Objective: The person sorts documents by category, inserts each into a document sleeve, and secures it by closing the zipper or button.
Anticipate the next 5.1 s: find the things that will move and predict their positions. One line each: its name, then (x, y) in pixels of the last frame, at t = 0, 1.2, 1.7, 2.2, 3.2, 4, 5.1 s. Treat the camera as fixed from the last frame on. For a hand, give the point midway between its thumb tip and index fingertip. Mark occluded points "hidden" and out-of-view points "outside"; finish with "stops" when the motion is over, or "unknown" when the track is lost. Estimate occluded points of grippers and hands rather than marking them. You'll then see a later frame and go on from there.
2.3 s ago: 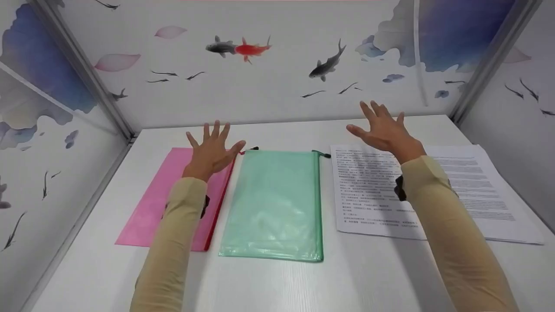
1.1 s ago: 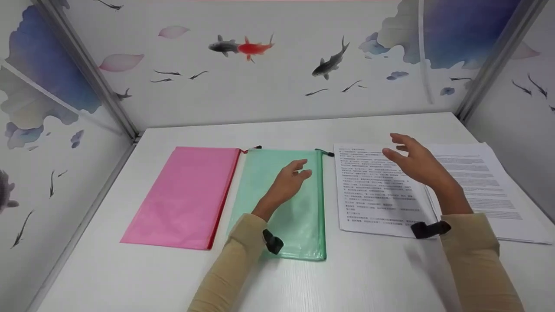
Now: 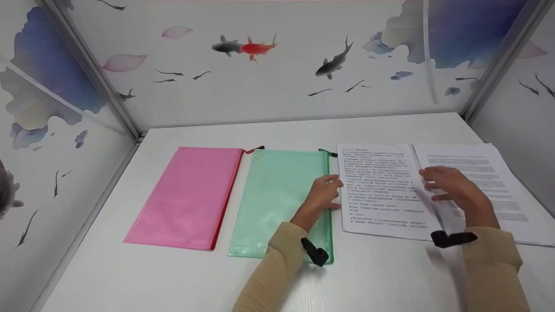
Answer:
paper stack with Chinese text: (383, 189) (385, 193) (386, 191) (387, 188) (374, 168) (347, 171) (320, 173)
left hand: (344, 180) (348, 182) (347, 182) (348, 183) (340, 181) (310, 178) (252, 181)
right hand: (426, 170) (421, 184) (424, 183) (423, 176) (415, 155) (381, 163) (354, 165)

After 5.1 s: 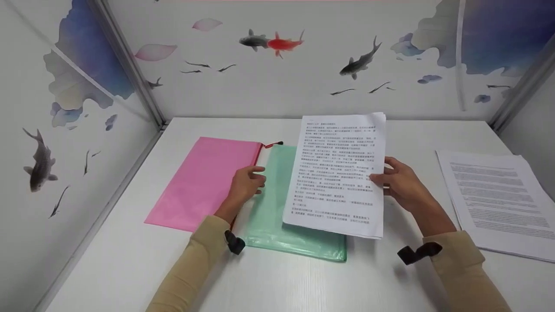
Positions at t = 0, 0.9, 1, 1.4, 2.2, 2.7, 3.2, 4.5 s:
paper stack with Chinese text: (338, 172) (308, 173) (306, 172) (294, 179) (291, 182) (288, 179) (286, 172) (272, 175)
left hand: (269, 174) (247, 186) (246, 186) (244, 187) (247, 185) (240, 176) stops
right hand: (374, 167) (344, 165) (340, 166) (329, 172) (326, 174) (324, 172) (322, 167) (306, 166)

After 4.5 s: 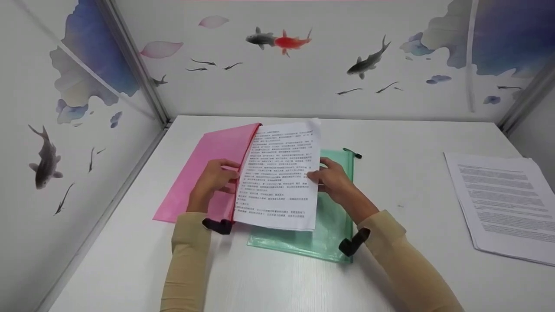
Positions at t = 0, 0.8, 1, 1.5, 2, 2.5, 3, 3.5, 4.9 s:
paper stack with Chinese text: (277, 175) (264, 174) (263, 173) (263, 175) (260, 175) (256, 174) (251, 174) (247, 175) (242, 171)
right hand: (313, 166) (294, 163) (292, 164) (299, 163) (290, 163) (280, 163) (268, 163) (259, 165) (266, 145)

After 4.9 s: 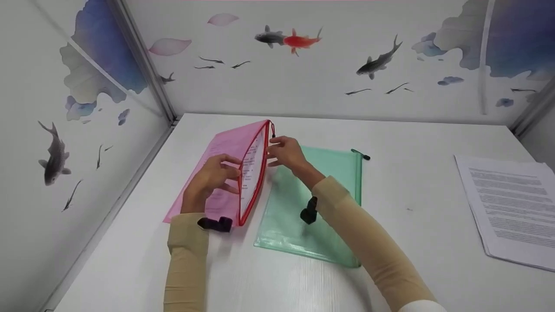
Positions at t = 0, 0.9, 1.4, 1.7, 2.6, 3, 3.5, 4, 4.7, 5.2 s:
pink zipper document pouch: (219, 172) (219, 175) (220, 177) (221, 177) (227, 178) stops
paper stack with Chinese text: (249, 171) (248, 175) (248, 181) (222, 170) (227, 171) (229, 170) (222, 171) stops
left hand: (247, 168) (246, 173) (250, 180) (254, 185) (264, 199) (266, 197) (271, 156) (280, 144) (282, 148) (276, 151)
right hand: (273, 145) (279, 128) (276, 131) (277, 128) (274, 127) (277, 127) (276, 124) (276, 124) stops

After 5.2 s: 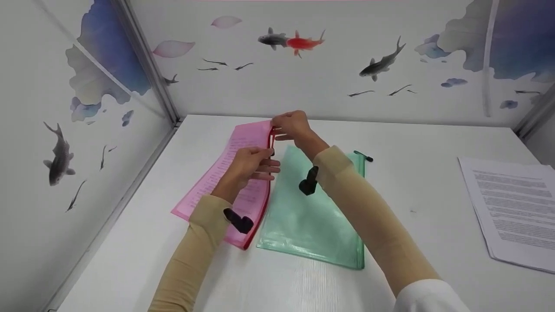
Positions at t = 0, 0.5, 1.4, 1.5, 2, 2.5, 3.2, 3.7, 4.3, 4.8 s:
pink zipper document pouch: (234, 178) (232, 177) (239, 172) (239, 172) (242, 170) (245, 169) (236, 173) (235, 175) stops
paper stack with Chinese text: (225, 172) (224, 172) (240, 171) (240, 171) (243, 170) (246, 169) (237, 173) (235, 175) stops
left hand: (279, 153) (276, 159) (261, 205) (257, 211) (244, 245) (242, 267) (249, 253) (256, 236) (265, 207) (282, 187)
right hand: (275, 123) (275, 120) (284, 112) (285, 112) (289, 109) (293, 107) (288, 126) (286, 144) (322, 146) (358, 148)

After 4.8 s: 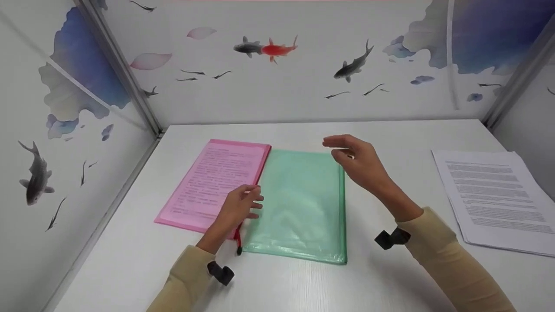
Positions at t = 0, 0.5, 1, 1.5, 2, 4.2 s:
left hand: (265, 190) (292, 184) (326, 184) (346, 186) (361, 188) (342, 200)
right hand: (333, 147) (379, 144) (434, 147) (486, 155) (521, 160) unknown

